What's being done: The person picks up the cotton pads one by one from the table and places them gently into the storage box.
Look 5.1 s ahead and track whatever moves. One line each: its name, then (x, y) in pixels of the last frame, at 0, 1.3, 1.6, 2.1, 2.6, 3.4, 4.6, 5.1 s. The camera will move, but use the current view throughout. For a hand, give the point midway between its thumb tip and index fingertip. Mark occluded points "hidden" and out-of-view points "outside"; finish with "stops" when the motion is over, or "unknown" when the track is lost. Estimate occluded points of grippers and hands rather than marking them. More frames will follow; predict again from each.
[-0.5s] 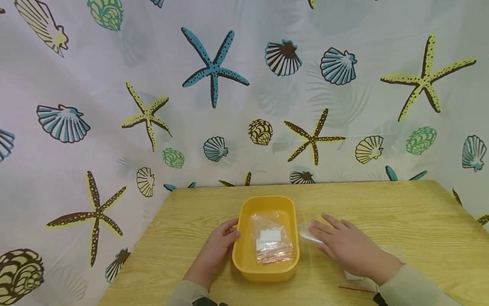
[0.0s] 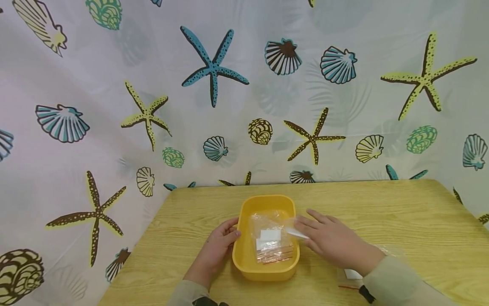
cotton pad in clear zip bag: (296, 233) (270, 232) (267, 232) (267, 230) (267, 235) stops
right hand: (280, 224) (259, 218) (255, 218) (255, 216) (255, 217) (264, 218) (316, 234) (324, 253)

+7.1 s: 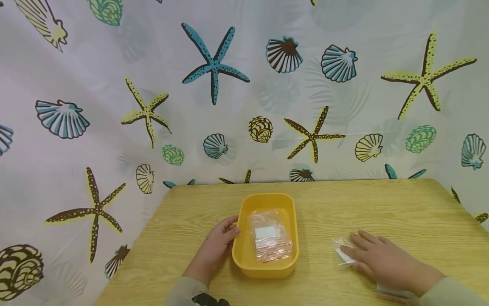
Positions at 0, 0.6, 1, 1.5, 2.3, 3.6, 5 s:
cotton pad in clear zip bag: (345, 254) (345, 258) (345, 255) (342, 253) (342, 246) (286, 214) (263, 224)
right hand: (322, 245) (321, 250) (322, 247) (323, 245) (324, 238) (274, 213) (254, 212)

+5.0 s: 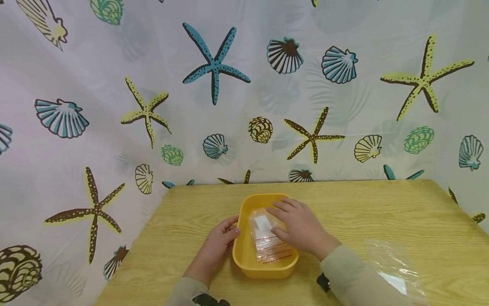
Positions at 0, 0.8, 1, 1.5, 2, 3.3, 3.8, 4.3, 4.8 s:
cotton pad in clear zip bag: (393, 276) (393, 276) (393, 276) (393, 276) (393, 276) (393, 276) (385, 283) (385, 273) (385, 269)
right hand: (254, 212) (266, 215) (271, 217) (290, 223) (316, 231) (355, 254) (355, 258) (354, 257) (353, 252)

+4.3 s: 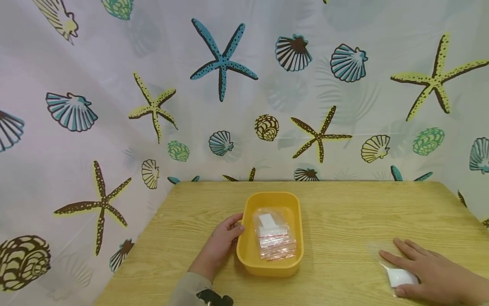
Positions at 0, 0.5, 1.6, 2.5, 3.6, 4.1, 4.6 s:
cotton pad in clear zip bag: (399, 273) (397, 267) (392, 255) (351, 238) (279, 212) (266, 217) (268, 225)
right hand: (359, 258) (358, 253) (361, 242) (323, 224) (263, 203) (254, 201) (261, 202)

